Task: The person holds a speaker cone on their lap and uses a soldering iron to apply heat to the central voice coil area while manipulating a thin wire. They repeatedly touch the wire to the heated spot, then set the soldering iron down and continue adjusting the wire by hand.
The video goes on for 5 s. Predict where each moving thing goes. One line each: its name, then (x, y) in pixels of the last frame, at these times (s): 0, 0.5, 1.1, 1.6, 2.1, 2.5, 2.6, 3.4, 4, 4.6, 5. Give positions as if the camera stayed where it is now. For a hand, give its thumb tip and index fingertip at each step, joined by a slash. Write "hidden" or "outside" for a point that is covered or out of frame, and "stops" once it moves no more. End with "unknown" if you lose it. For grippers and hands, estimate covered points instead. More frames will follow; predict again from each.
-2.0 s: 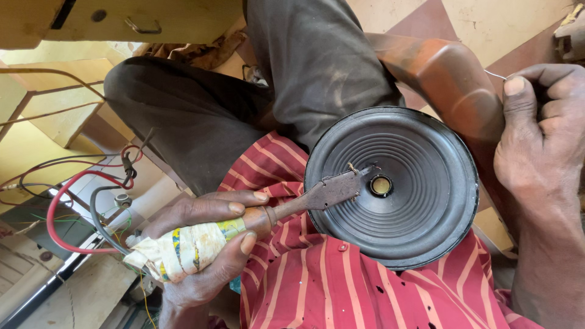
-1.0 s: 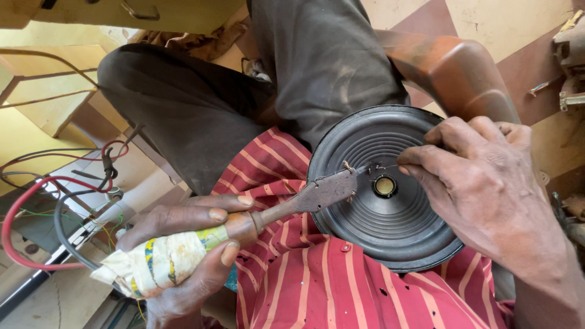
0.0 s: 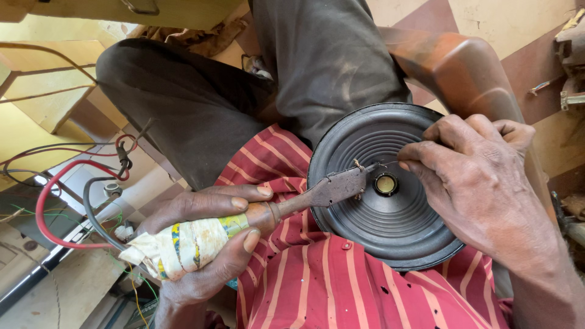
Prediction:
thin piece of solder wire: (391, 164) (391, 162) (391, 162) (389, 163) (389, 163) (389, 163) (390, 163) (388, 162) (386, 163) (389, 162) (393, 149)
left hand: (253, 231)/(237, 207) (252, 231)/(238, 207) (248, 232)/(235, 203) (248, 231)/(234, 203) (251, 229)/(236, 201) (248, 233)/(234, 206) (248, 232)/(233, 203) (250, 230)/(235, 205) (252, 229)/(235, 205) (252, 228)/(237, 201) (237, 226)/(224, 204)
right hand: (407, 172)/(404, 158) (405, 170)/(404, 157) (406, 170)/(405, 158) (403, 170)/(403, 159) (405, 170)/(404, 159) (406, 170)/(404, 158) (406, 171)/(403, 160) (402, 171)/(401, 161) (402, 172)/(401, 159) (404, 172)/(402, 159) (411, 157)/(412, 145)

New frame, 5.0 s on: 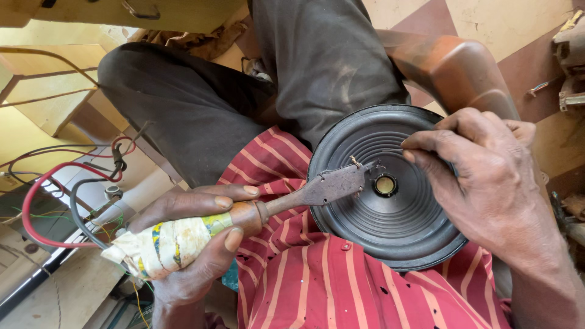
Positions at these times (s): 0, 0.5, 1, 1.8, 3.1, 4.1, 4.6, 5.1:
large soldering iron with taped handle: (251, 216) (207, 198) (168, 168) (101, 162) (10, 87) outside hidden hidden
thin piece of solder wire: (391, 151) (487, 95) outside hidden hidden hidden hidden hidden
left hand: (236, 228)/(224, 206) (161, 194)/(187, 183) (120, 163)/(144, 171) (39, 174)/(72, 178) outside/(2, 102) (94, 181)/(30, 190) unknown
right hand: (409, 158)/(410, 147) (492, 107)/(502, 103) (515, 68)/(514, 56) (423, 31)/(437, 23) (40, 183)/outside (1, 126)/outside outside unknown

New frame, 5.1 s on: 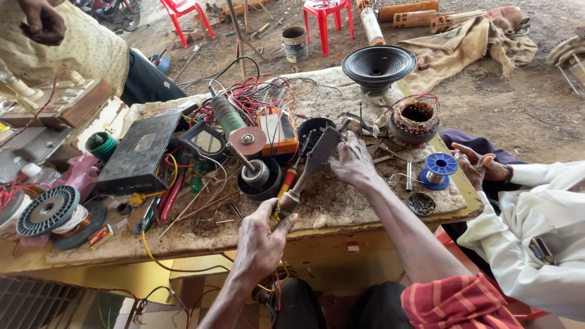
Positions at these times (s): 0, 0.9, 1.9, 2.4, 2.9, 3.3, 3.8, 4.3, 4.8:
large soldering iron with taped handle: (291, 199) (303, 197) (307, 201) (308, 188) (314, 195) (316, 193) hidden hidden hidden
black round metal cup with holes: (316, 136) (341, 156) (340, 154) (340, 154) (340, 154) (340, 154) hidden hidden hidden
left hand: (295, 216)/(284, 200) (304, 208)/(294, 197) (312, 215)/(293, 198) (315, 201)/(296, 190) (324, 207)/(300, 191) (325, 206)/(295, 186) outside outside outside
right hand: (327, 156)/(336, 148) (345, 184)/(362, 163) outside outside outside outside outside outside outside

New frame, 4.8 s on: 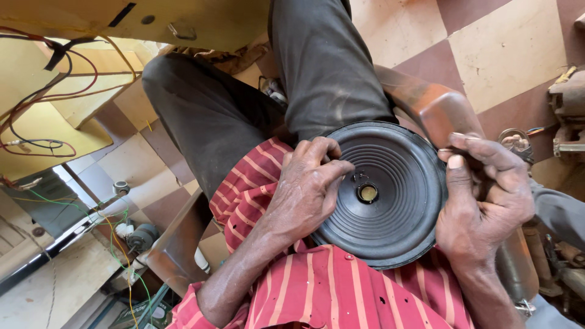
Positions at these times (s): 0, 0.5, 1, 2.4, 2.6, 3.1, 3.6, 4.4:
black speaker with open voice coil: (373, 195) (374, 188) (382, 187) (385, 181) (388, 181) (387, 183) (380, 182) (371, 177)
left hand: (343, 179)/(352, 167) (352, 189)/(355, 177) (343, 179)/(355, 176) (351, 195)/(348, 184) (351, 190)/(352, 183) (343, 188)/(349, 178) (338, 187)/(348, 174) (357, 186)/(366, 169)

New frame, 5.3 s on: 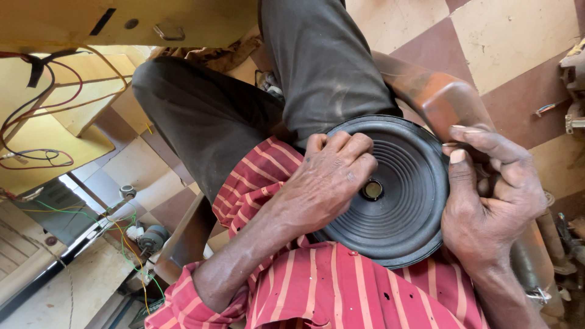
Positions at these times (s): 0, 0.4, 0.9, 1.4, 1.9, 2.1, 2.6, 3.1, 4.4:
left hand: (350, 179)/(370, 168) (348, 168)/(358, 160) (371, 171)/(349, 173) (364, 169)/(357, 170) (371, 172)/(362, 164) (366, 170)/(364, 155) (363, 168)/(371, 152) (364, 168)/(371, 150) (336, 162)/(331, 131)
right hand: (455, 153)/(475, 137) (454, 152)/(473, 137) (455, 152)/(474, 135) (454, 155)/(473, 139) (399, 178)/(404, 155) (397, 178)/(389, 140) (389, 182)/(388, 160) (390, 180)/(392, 159) (393, 177)/(395, 158)

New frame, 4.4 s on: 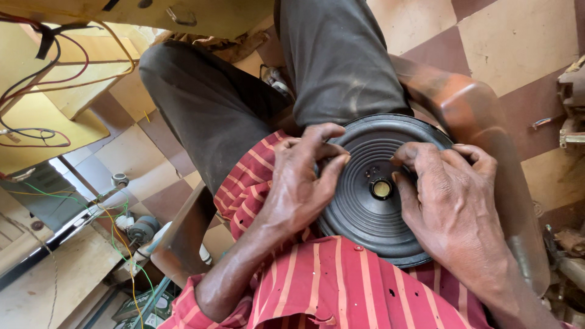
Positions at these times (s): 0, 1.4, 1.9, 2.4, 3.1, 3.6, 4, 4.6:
black speaker with open voice coil: (382, 190) (380, 190) (384, 190) (379, 211) hidden hidden hidden hidden
left hand: (344, 159)/(341, 128) (353, 176)/(366, 172) (340, 174)/(350, 162) (327, 160)/(328, 146) outside outside outside outside
right hand: (400, 178)/(404, 159) (400, 177)/(404, 158) (400, 180)/(405, 159) (403, 156)/(411, 136) outside unknown

